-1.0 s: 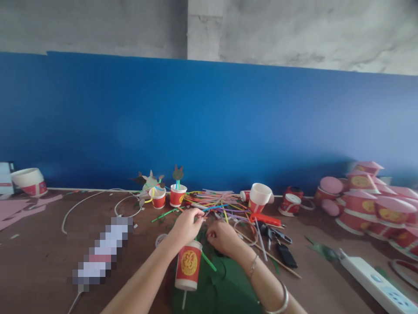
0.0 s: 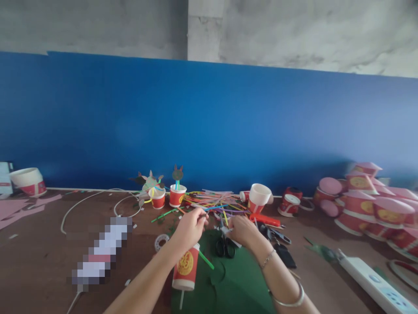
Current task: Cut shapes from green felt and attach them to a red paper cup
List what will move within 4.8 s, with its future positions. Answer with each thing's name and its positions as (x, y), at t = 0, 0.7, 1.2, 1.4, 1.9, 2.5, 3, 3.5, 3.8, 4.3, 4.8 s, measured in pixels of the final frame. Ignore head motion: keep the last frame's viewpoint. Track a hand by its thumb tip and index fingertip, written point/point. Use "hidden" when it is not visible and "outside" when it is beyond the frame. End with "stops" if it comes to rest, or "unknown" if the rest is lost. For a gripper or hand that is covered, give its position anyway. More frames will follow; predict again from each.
small white glue tube: (225, 230) (212, 225) (220, 233) stops
small white glue cap: hidden hidden hidden hidden (214, 211) (211, 212) (209, 211) (209, 209) (209, 209) (208, 208) (220, 219)
left hand: (204, 218)/(209, 220) (206, 210)/(209, 218) (203, 210)/(206, 212) (203, 208)/(204, 212) (203, 213)/(207, 211) (208, 221)/(213, 214) (207, 216)/(208, 215) (207, 218)/(210, 218) (207, 218)/(210, 219) (206, 217)/(210, 218) (203, 201)/(202, 207)
right hand: (232, 232)/(231, 231) (218, 231)/(217, 229) unknown

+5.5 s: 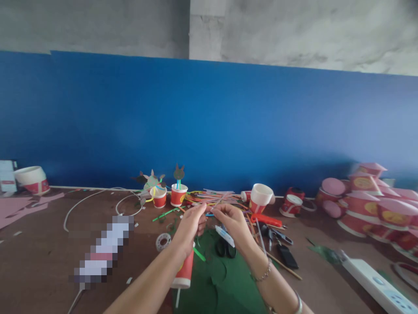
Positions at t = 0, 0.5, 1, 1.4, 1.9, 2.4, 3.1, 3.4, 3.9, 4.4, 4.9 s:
left hand: (207, 203)/(210, 212) (207, 202)/(213, 211) (203, 214)/(207, 205) (203, 208)/(207, 207) (211, 208)/(215, 207) (213, 210)/(216, 211) (212, 210)/(213, 212) (210, 211)/(208, 217) (208, 209)/(208, 217) (211, 211)/(209, 218) (207, 208)/(206, 212)
right hand: (213, 209)/(215, 214) (216, 208)/(217, 215) (218, 210)/(217, 216) (214, 211)/(213, 217) (210, 221)/(209, 224) (211, 221)/(211, 226) (211, 218)/(211, 223) (213, 213)/(211, 218) (212, 215)/(212, 224) (212, 216)/(214, 226) (218, 224)/(218, 235)

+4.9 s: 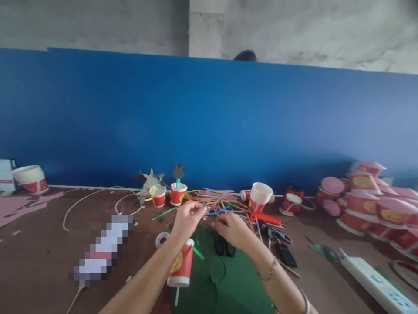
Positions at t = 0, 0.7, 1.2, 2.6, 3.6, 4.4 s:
red paper cup with straws: (181, 265) (181, 265) (181, 265) (189, 272) stops
left hand: (207, 207)/(206, 211) (201, 209)/(201, 214) (203, 211)/(203, 215) (197, 209)/(195, 212) (201, 209)/(198, 211) (199, 213)/(199, 209)
right hand: (217, 223)/(217, 233) (213, 224)/(214, 223) (212, 223)/(214, 224) (204, 221)/(203, 221) stops

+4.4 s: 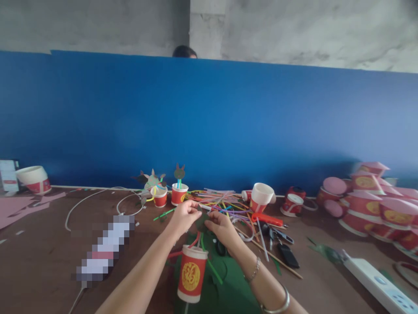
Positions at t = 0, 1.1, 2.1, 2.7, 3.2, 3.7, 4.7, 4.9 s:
red paper cup with straws: (192, 275) (181, 278) stops
small white glue cap: hidden hidden (222, 209) (213, 210) (211, 208) (210, 207) hidden hidden
small round green felt piece: (202, 222) (199, 232) hidden hidden hidden hidden hidden hidden
left hand: (200, 213)/(200, 209) (199, 216)/(201, 210) (206, 216)/(211, 220) (204, 212)/(213, 205) (207, 213)/(209, 214) (207, 211)/(206, 200) (209, 214)/(212, 217) (211, 212)/(211, 215)
right hand: (204, 222)/(205, 222) (219, 233)/(217, 236) (226, 216)/(223, 219) (217, 214)/(213, 215) (216, 216)/(210, 213) (216, 215)/(213, 216) (214, 214)/(214, 221) (213, 213)/(213, 220)

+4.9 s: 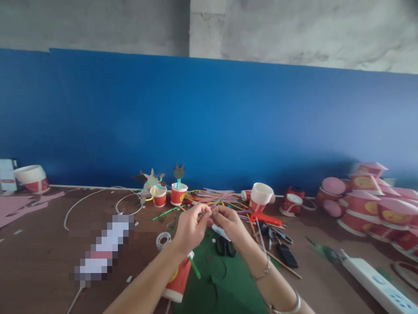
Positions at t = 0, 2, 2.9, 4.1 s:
left hand: (210, 211)/(211, 215) (197, 195)/(211, 215) (200, 198)/(210, 217) (211, 212)/(209, 212)
right hand: (213, 212)/(212, 219) (209, 216)/(207, 219) (212, 216)/(212, 220) (213, 212)/(212, 209)

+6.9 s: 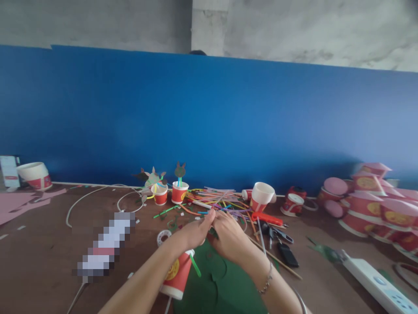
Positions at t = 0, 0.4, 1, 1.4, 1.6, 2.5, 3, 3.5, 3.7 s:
right hand: (210, 234)/(207, 230) (211, 232)/(207, 227) (210, 231)/(205, 233) (217, 222)/(215, 226) (217, 219)/(214, 224) (217, 216)/(213, 219) (216, 217)/(212, 220) (233, 220)/(231, 219) (223, 228)/(223, 224)

